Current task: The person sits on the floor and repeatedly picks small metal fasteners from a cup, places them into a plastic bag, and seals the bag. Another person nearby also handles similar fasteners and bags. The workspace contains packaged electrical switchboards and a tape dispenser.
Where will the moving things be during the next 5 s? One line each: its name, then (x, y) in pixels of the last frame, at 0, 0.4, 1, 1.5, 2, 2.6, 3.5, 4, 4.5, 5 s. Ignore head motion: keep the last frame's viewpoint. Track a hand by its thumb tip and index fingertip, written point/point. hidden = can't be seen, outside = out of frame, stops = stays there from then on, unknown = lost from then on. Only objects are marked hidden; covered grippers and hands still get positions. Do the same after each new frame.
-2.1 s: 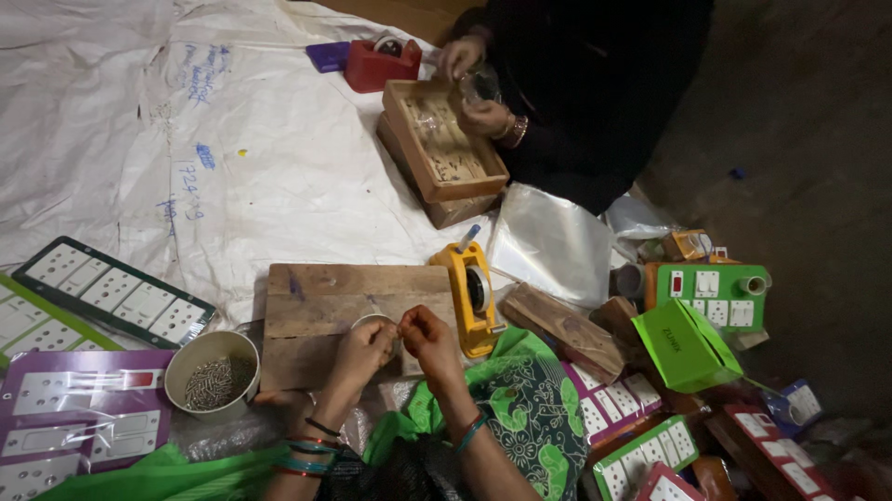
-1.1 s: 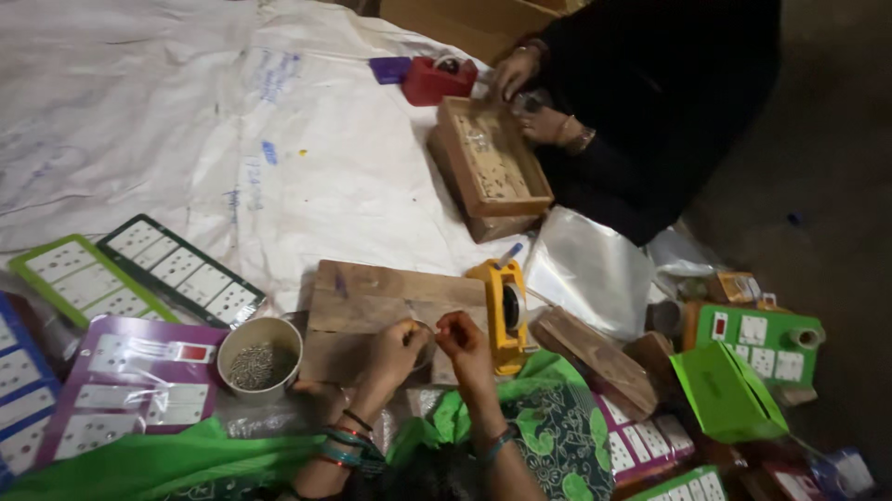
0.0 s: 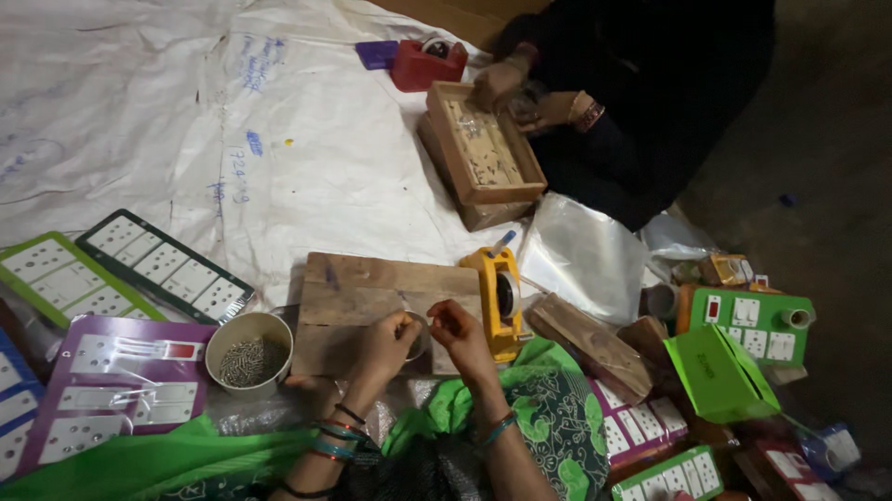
handful of small metal screws: (417, 324) (416, 322) (413, 322) (403, 325) (397, 322) (410, 325) (408, 327) (409, 320) (410, 320) (430, 321)
left hand: (419, 324)/(413, 330) (417, 324)/(411, 327) (414, 326)/(406, 331) (404, 325)/(397, 328) (399, 323)/(391, 326) (402, 318)/(406, 329) (407, 318)/(416, 338) (408, 318)/(412, 327) (411, 320)/(415, 329) (428, 318)/(432, 328)
right hand: (427, 333)/(427, 322) (423, 334)/(423, 324) (422, 338)/(423, 323) (410, 334)/(410, 325) (410, 330)/(410, 322) (424, 324)/(424, 321) (405, 348)/(401, 339) (418, 323)/(415, 321) (415, 329)/(416, 321) (439, 321)/(439, 312)

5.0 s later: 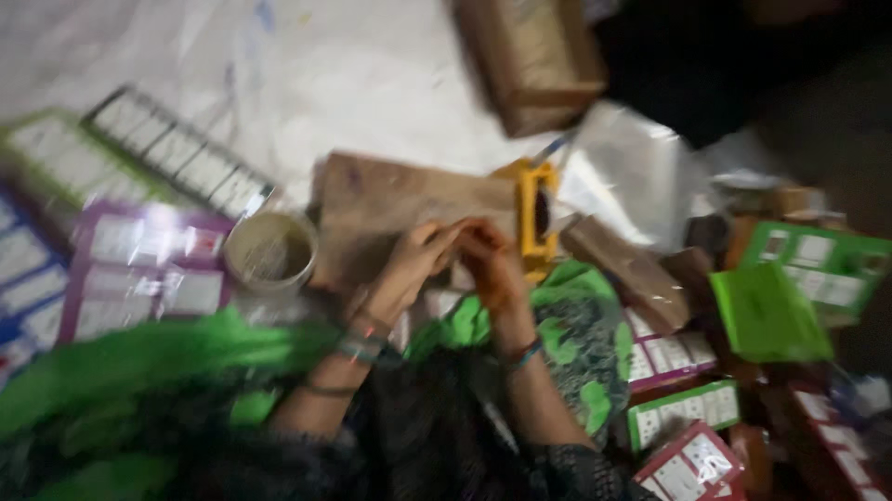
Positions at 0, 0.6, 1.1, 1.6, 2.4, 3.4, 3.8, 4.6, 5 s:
handful of small metal screws: (456, 234) (453, 239) (425, 231) (417, 232) (429, 233) (427, 234) (426, 235) (439, 232) (469, 223)
left hand: (454, 231)/(458, 241) (454, 233)/(448, 247) (423, 232)/(423, 246) (416, 228)/(414, 239) (427, 231)/(427, 243) (425, 233)/(429, 244) (417, 230)/(421, 247) (437, 234)/(439, 240) (468, 221)/(462, 240)
right hand: (465, 235)/(466, 225) (465, 235)/(461, 234) (428, 238)/(425, 235) (423, 238)/(425, 240) (432, 237)/(434, 245) (433, 241)/(434, 240) (428, 240)/(431, 241) (443, 239)/(447, 241) (473, 235)/(476, 235)

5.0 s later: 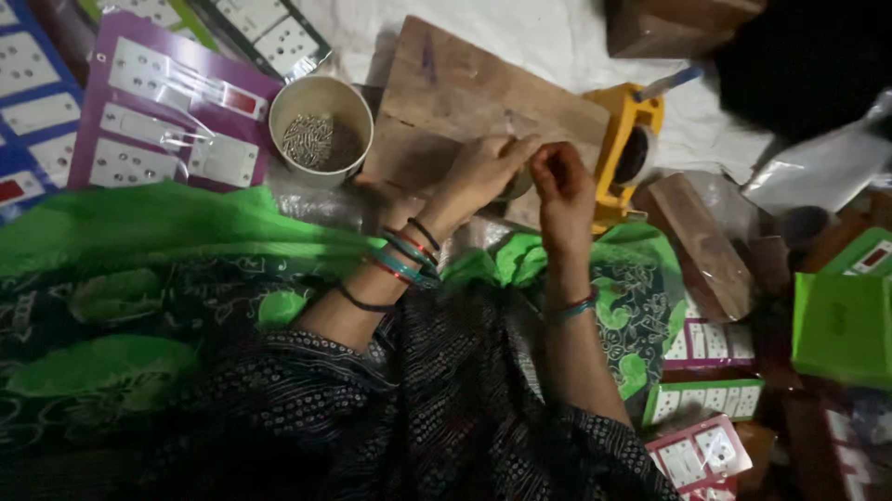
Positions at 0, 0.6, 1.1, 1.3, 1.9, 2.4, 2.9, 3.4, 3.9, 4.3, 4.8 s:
handful of small metal screws: (532, 147) (529, 145) (506, 152) (512, 150) (520, 140) (535, 172) (506, 183) (481, 192) (525, 162) (526, 145) (586, 125)
left hand: (531, 145)/(516, 165) (528, 141)/(519, 154) (507, 148)/(498, 162) (511, 144)/(498, 164) (521, 131)/(497, 154) (548, 126)/(548, 174) (567, 144)/(581, 154) (498, 176)/(508, 180) (555, 150)/(566, 155) (562, 118)/(560, 136) (615, 98)/(635, 116)
right hand: (533, 163)/(537, 163) (526, 158)/(529, 160) (510, 164)/(514, 164) (514, 162)/(517, 161) (530, 164)/(535, 157) (601, 124)/(605, 117) (538, 70)/(493, 39) (532, 442)/(500, 414) (457, 382)/(436, 356) (543, 408)/(532, 380) (624, 422)/(612, 379)

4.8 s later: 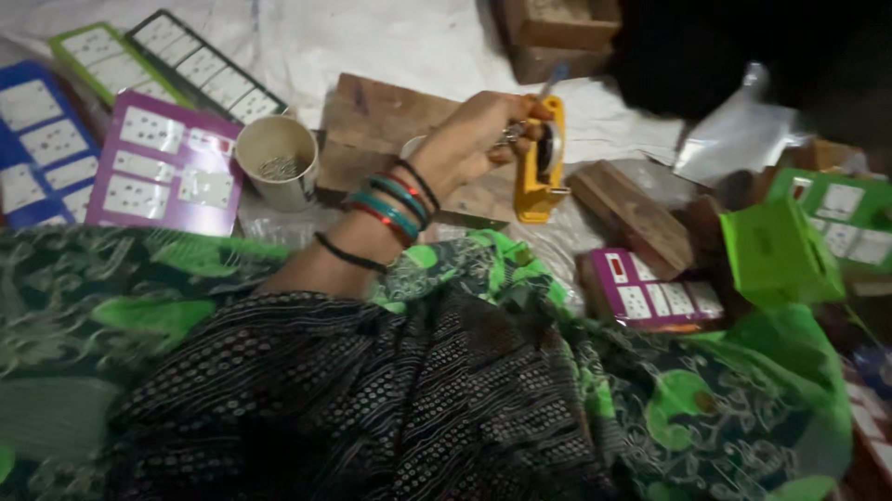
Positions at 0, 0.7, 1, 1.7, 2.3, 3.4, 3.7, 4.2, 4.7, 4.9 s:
handful of small metal screws: (510, 134) (403, 167) (434, 174) (431, 188) (464, 180) (472, 183) (472, 181) (462, 174) stops
left hand: (526, 107)/(546, 118) (402, 147)/(422, 142) (432, 161)/(450, 153) (428, 180)/(433, 192) (463, 174)/(459, 198) (475, 178)/(469, 184) (474, 175)/(465, 181) (467, 171)/(460, 178) stops
right hand: (590, 372)/(573, 336) (409, 164)/(411, 148) (432, 177)/(437, 171) (450, 165)/(450, 164) (469, 180)/(471, 173) (483, 192)/(482, 186) (484, 193)/(482, 182) (469, 198)/(465, 184) (473, 183)/(473, 174) (465, 192)/(464, 180)

